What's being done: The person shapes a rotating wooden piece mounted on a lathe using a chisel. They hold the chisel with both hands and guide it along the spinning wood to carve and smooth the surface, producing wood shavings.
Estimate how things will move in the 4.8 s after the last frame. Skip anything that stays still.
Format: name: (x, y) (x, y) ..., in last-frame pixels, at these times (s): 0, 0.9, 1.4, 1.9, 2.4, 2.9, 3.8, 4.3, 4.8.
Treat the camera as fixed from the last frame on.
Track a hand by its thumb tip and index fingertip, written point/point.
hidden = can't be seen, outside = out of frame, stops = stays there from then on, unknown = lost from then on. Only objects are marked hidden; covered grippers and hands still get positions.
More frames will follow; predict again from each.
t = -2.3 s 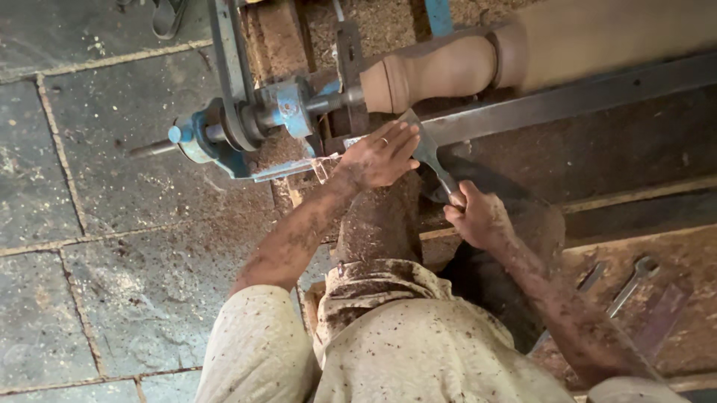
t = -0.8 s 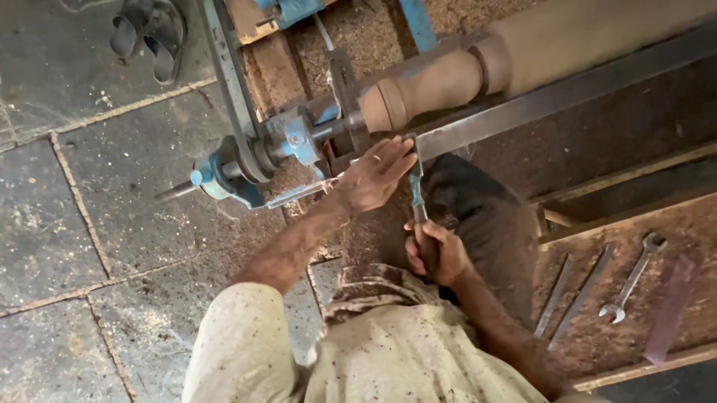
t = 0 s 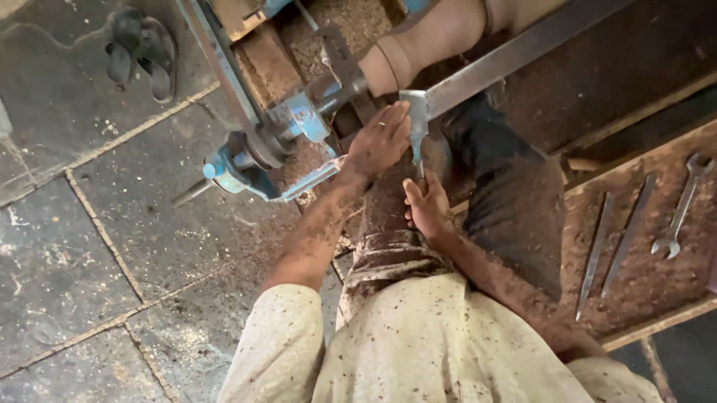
wide flat chisel with wooden handle: (418, 159) (404, 164) (404, 163) (406, 164) (406, 163) (415, 162) (435, 152) (445, 143) (454, 133)
left hand: (407, 142)/(407, 121) (402, 139)/(406, 121) (401, 142)/(407, 123) (402, 143)/(410, 124) (404, 144)/(413, 125) (407, 139)/(411, 119) (411, 136)/(415, 113) stops
right hand: (405, 183)/(410, 176) (383, 188)/(394, 187) (382, 189)/(392, 182) (382, 190)/(393, 182) (386, 189)/(395, 186) (399, 190)/(407, 184) (431, 185)/(433, 178) (449, 178)/(449, 164) (463, 170)/(461, 157)

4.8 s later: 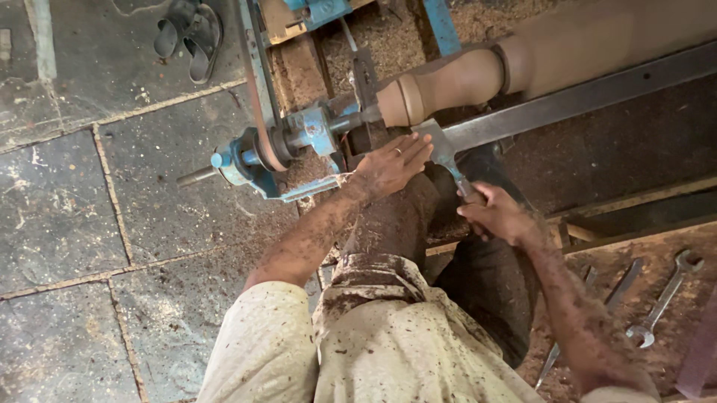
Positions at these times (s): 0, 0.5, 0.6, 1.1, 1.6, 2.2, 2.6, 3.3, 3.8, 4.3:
wide flat chisel with wooden handle: (457, 176) (447, 179) (444, 181) (424, 190) (406, 189) (425, 191) (417, 196) (413, 190) stops
left hand: (418, 170)/(427, 146) (419, 166)/(425, 142) (420, 164)/(425, 141) (412, 163)/(417, 142) (405, 158)/(411, 143) (401, 177)/(403, 147) (398, 178)/(408, 153) (398, 172)/(402, 145) (398, 167)/(402, 143) (397, 165)/(401, 142)
right hand: (459, 212)/(460, 199) (442, 209)/(446, 200) (435, 209)/(440, 201) (406, 218)/(414, 209) (381, 215)/(394, 208) (416, 213)/(430, 206) (412, 227)/(429, 204) (407, 218)/(418, 193) stops

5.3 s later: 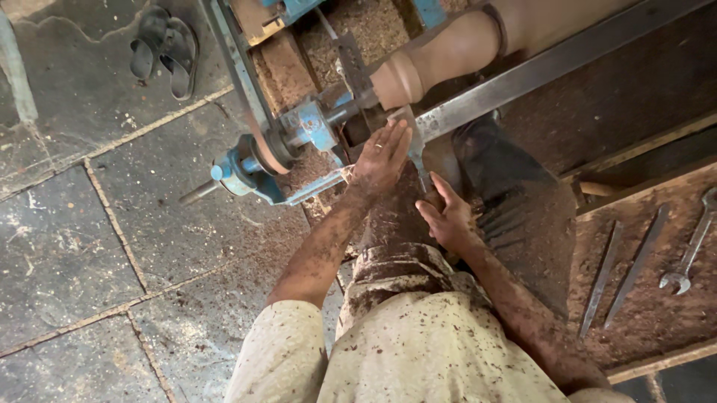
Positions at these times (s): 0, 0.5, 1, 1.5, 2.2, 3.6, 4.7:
wide flat chisel with wooden handle: (421, 172) (422, 178) (538, 208) (565, 290) stops
narrow steel chisel: (600, 280) (600, 280) (600, 280) (600, 280) (616, 291) (400, 199) (404, 199)
left hand: (406, 155)/(407, 129) (403, 152)/(406, 128) (459, 162)/(441, 118) (462, 144)/(459, 143) (416, 171)/(390, 138) (408, 172)/(418, 146) (411, 169)/(419, 145)
right hand: (419, 206)/(432, 176) (419, 201)/(432, 172) (509, 242)/(524, 220) (517, 248)/(521, 245) (559, 302)/(573, 291) (399, 194)/(415, 173) (398, 192)/(410, 172)

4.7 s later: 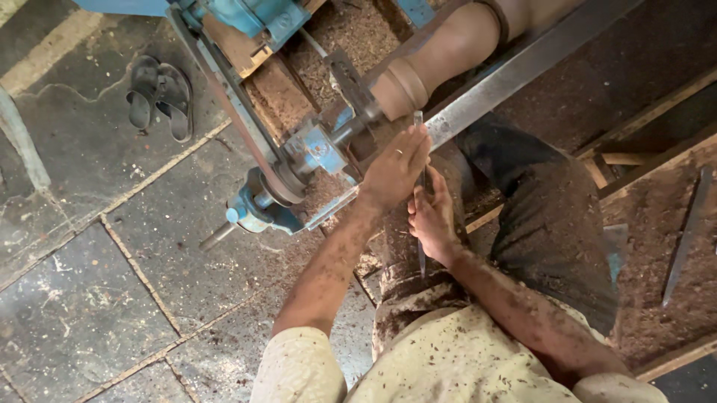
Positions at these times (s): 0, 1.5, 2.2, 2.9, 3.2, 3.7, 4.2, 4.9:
narrow steel chisel: (420, 194) (451, 195) (466, 189) (469, 190) (451, 198) (448, 205) (647, 254) (682, 270)
left hand: (423, 163)/(427, 137) (423, 155)/(431, 129) (421, 158)/(432, 128) (421, 159)/(433, 128) (431, 155)/(429, 128) (426, 158)/(429, 131) (389, 103)/(363, 63) (400, 147)/(357, 111)
right hand: (414, 189)/(423, 166) (448, 183)/(444, 160) (461, 175)/(453, 153) (468, 171)/(458, 149) (455, 179)/(445, 156) (448, 188)/(447, 163) (620, 230)/(624, 209) (599, 271)/(613, 257)

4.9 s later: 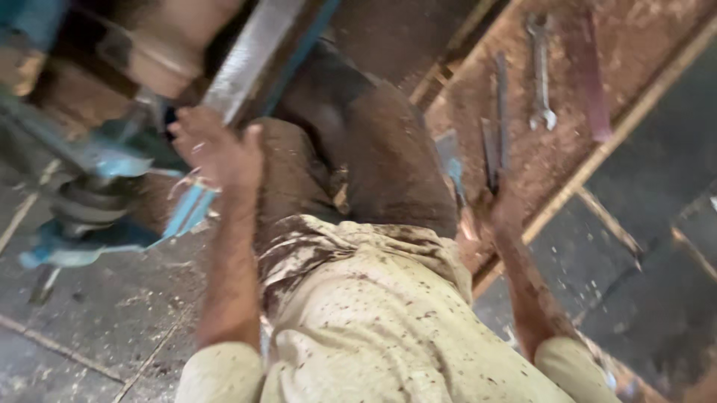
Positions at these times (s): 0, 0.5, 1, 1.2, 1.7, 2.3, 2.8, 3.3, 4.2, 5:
narrow steel chisel: (491, 168) (478, 201) stops
narrow steel chisel: (502, 112) (502, 112) (502, 112) (449, 147) (248, 155) (237, 147) (240, 155) (243, 161) (250, 161) (252, 162)
left hand: (266, 124)/(202, 99) (385, 152)/(375, 132) (294, 171)/(281, 157) (296, 166)/(282, 151) (300, 134)/(308, 103) (299, 129)/(296, 98) (293, 123)/(283, 93) stops
right hand: (488, 190)/(497, 174) (539, 187)/(550, 178) (499, 162)/(502, 151) (483, 175)/(481, 164) (352, 171)/(354, 165) (343, 160)/(337, 140) (338, 160)/(333, 137) (340, 160)/(334, 137) (339, 157)/(331, 137) (339, 154)/(331, 133)

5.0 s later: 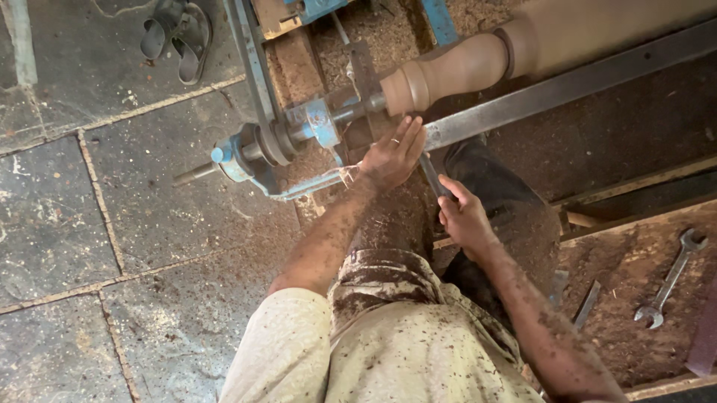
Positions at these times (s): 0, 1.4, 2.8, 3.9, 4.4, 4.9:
right hand: (439, 200)/(438, 178) (422, 209)/(427, 186) (441, 197)/(440, 176) (430, 205)/(433, 184) (424, 207)/(428, 186) (435, 203)/(435, 182)

